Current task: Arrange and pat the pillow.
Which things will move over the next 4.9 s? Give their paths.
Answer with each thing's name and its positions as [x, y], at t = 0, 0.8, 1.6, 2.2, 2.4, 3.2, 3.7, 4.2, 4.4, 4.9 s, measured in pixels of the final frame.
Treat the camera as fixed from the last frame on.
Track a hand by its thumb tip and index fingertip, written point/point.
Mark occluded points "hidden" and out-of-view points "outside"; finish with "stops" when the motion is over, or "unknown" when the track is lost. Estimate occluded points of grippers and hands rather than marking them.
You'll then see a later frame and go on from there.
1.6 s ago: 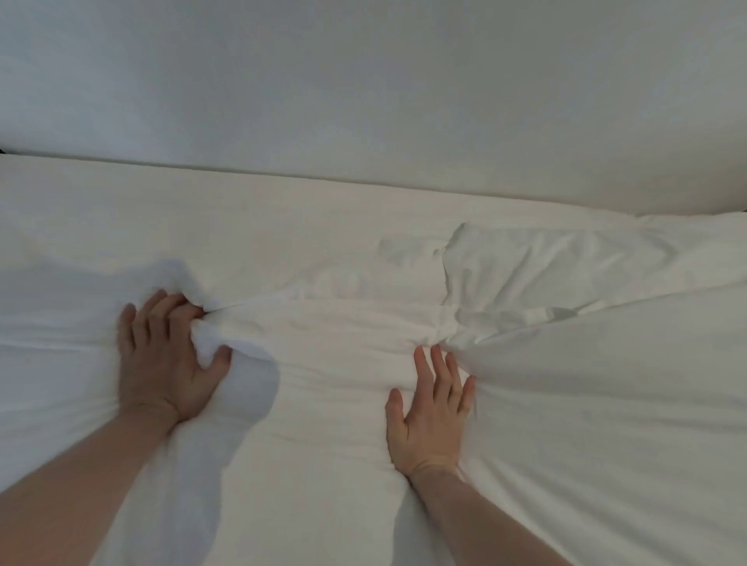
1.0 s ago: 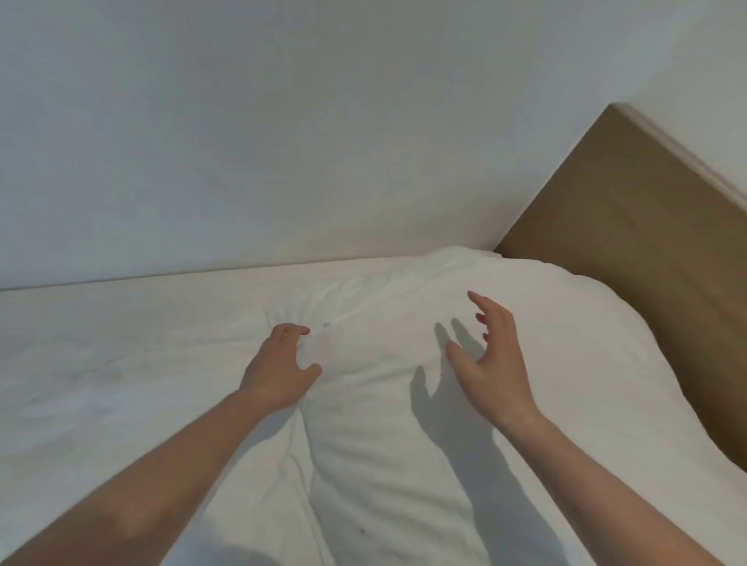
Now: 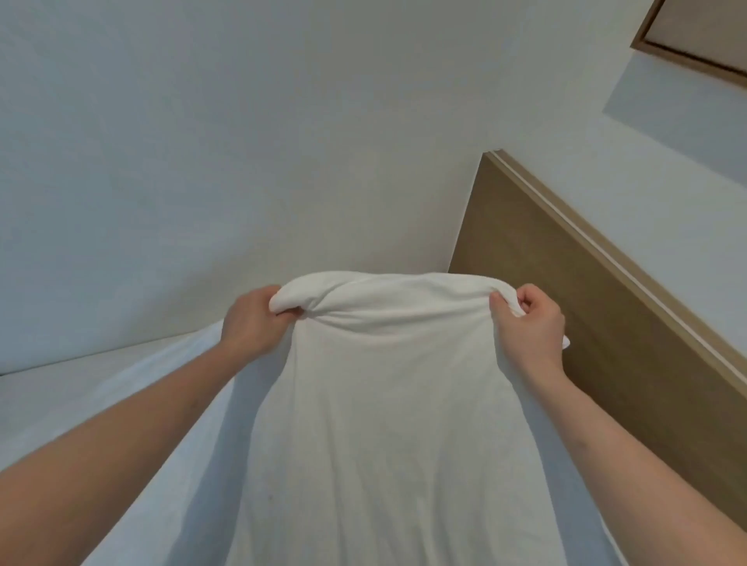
white duvet: [362, 432] [316, 459] [103, 542] outside outside outside outside outside outside outside
left hand: [302, 309]/[295, 303] [343, 420]/[321, 389] outside outside outside outside outside outside outside outside
right hand: [498, 296]/[521, 320] [423, 379]/[439, 343] [123, 516]/[134, 461] outside/[39, 515] outside/[56, 513] outside/[76, 510] outside/[82, 511] outside/[68, 513] outside/[59, 516] outside

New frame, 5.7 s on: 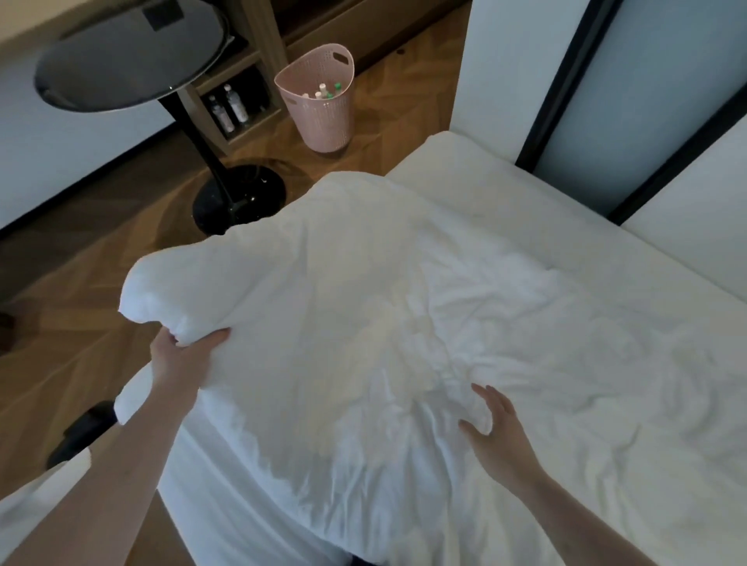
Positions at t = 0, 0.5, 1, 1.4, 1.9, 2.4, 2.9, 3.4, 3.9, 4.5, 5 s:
white duvet: [455, 397] outside outside outside outside outside outside [646, 547] [643, 535] [657, 547] [637, 564]
left hand: [233, 329]/[209, 315] outside/[658, 558] outside outside/[601, 536] [407, 532]/[344, 473] [313, 477]/[307, 490] [464, 450]/[456, 424] [458, 380]/[417, 351] [418, 358]/[405, 364] [525, 476]/[519, 416] [502, 515]/[491, 452]
right hand: [462, 425]/[474, 389] outside outside outside outside outside outside [620, 458]/[646, 456] [609, 455]/[642, 443] [597, 503]/[619, 501] [570, 523]/[593, 516]

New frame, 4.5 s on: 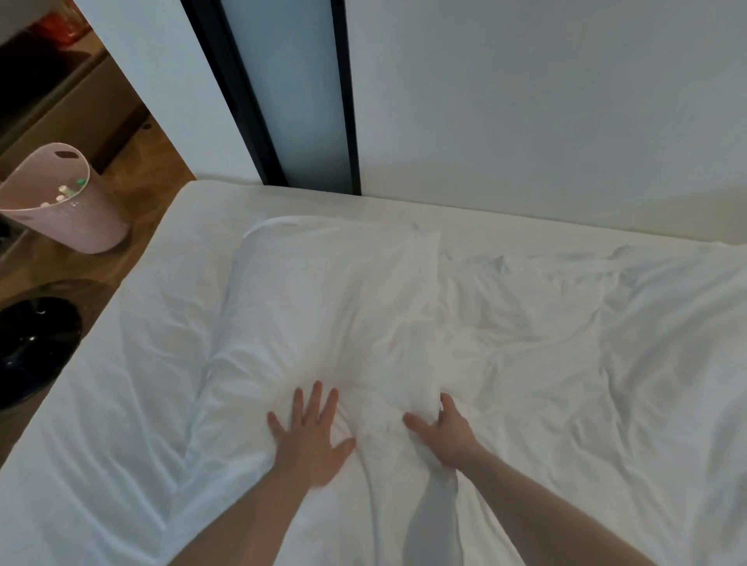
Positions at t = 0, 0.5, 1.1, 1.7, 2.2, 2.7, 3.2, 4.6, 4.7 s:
white duvet: [479, 414] [474, 437] [487, 436] [555, 431] [555, 431] [521, 421] [647, 450] outside outside
left hand: [353, 435]/[332, 388] [339, 483]/[320, 435] [382, 543]/[377, 463] [538, 539]/[507, 474] [520, 513]/[479, 450] [426, 550]/[413, 475] [576, 469]/[539, 436] outside outside
right hand: [405, 416]/[430, 402] [391, 447]/[414, 427] outside/[433, 544] outside/[683, 518] [719, 536]/[708, 463] [551, 498]/[533, 435] [725, 522]/[735, 454] outside outside

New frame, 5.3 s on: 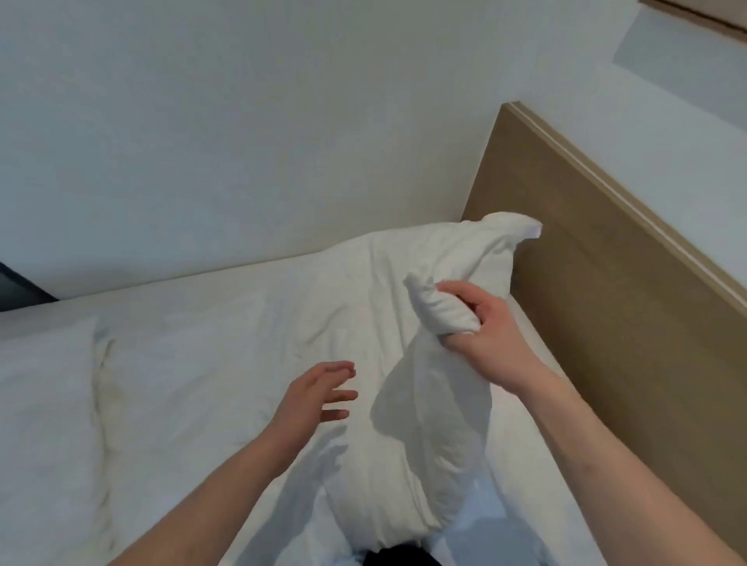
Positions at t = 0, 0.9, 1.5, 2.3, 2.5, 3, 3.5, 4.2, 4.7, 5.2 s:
white duvet: [280, 408] [201, 435] [127, 472] [142, 461] [148, 461] [189, 422] [221, 400] [199, 438] [154, 447] [136, 464]
left hand: [348, 373]/[354, 368] [296, 433]/[306, 409] [198, 533]/[188, 507] [231, 473]/[222, 459] [192, 425]/[162, 433] [222, 342]/[214, 356] [214, 330]/[219, 330] [224, 391]/[207, 400] [255, 522]/[257, 503] outside/[26, 547]
right hand: [444, 341]/[432, 292] [405, 260]/[410, 294] [201, 362]/[226, 329] [318, 430]/[327, 396] [299, 373]/[301, 338] [328, 366]/[349, 331] [350, 358]/[361, 348] [343, 360]/[361, 344] [272, 451]/[258, 426] [198, 515]/[188, 491]

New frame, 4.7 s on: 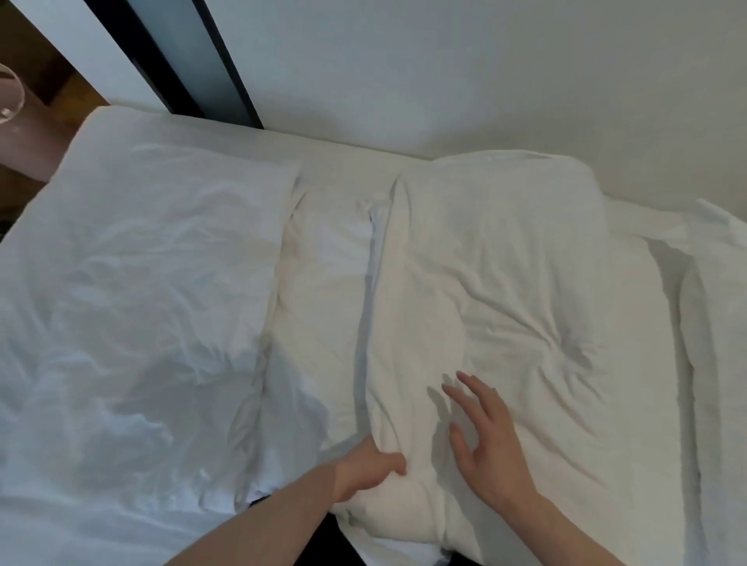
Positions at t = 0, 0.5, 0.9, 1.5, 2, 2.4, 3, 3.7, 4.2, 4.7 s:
white duvet: [327, 333] [308, 340] [277, 337] [223, 314] [258, 327] [284, 342] [318, 322] [340, 322] [384, 300] [412, 281]
left hand: [403, 472]/[398, 441] [237, 397]/[211, 360] [212, 422]/[189, 376] [147, 452]/[166, 398] [166, 449]/[184, 402] [221, 401]/[214, 359] [281, 342]/[272, 307] [437, 429]/[428, 387] [479, 251]/[467, 213] [463, 240]/[439, 206]
right hand: [455, 422]/[450, 385] [351, 427]/[344, 393] [242, 300]/[287, 281] [152, 249]/[152, 230] [220, 288]/[240, 290] [249, 310]/[254, 298] [414, 301]/[432, 265] [503, 297]/[516, 260] [530, 297]/[560, 266] [536, 297]/[567, 273]

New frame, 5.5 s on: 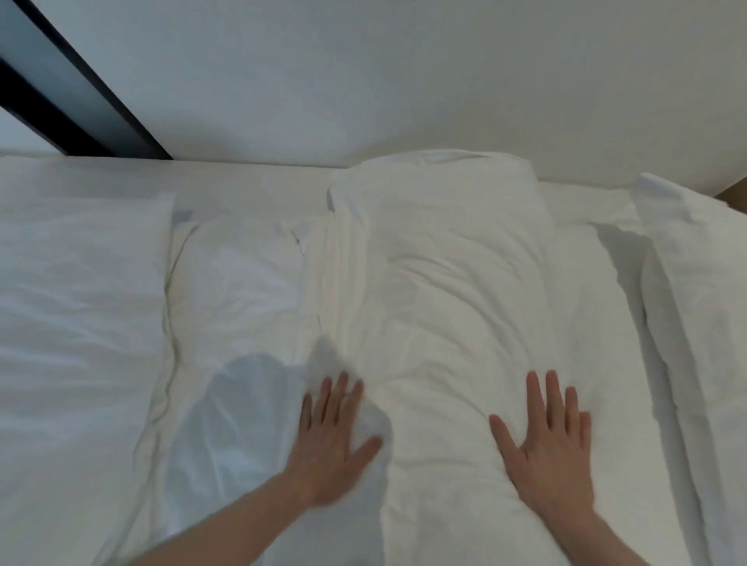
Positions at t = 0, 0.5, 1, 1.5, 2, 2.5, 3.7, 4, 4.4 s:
white duvet: [274, 368] [273, 398] [265, 449] [113, 503] outside outside [67, 382] outside [18, 376]
left hand: [377, 437]/[357, 383] [384, 527]/[359, 452] outside outside outside outside outside outside outside
right hand: [499, 422]/[537, 379] [495, 497]/[544, 448] [529, 552]/[531, 477] [407, 432]/[432, 404] outside outside [163, 398]/[206, 396] [132, 368]/[143, 367] [173, 218]/[197, 211]

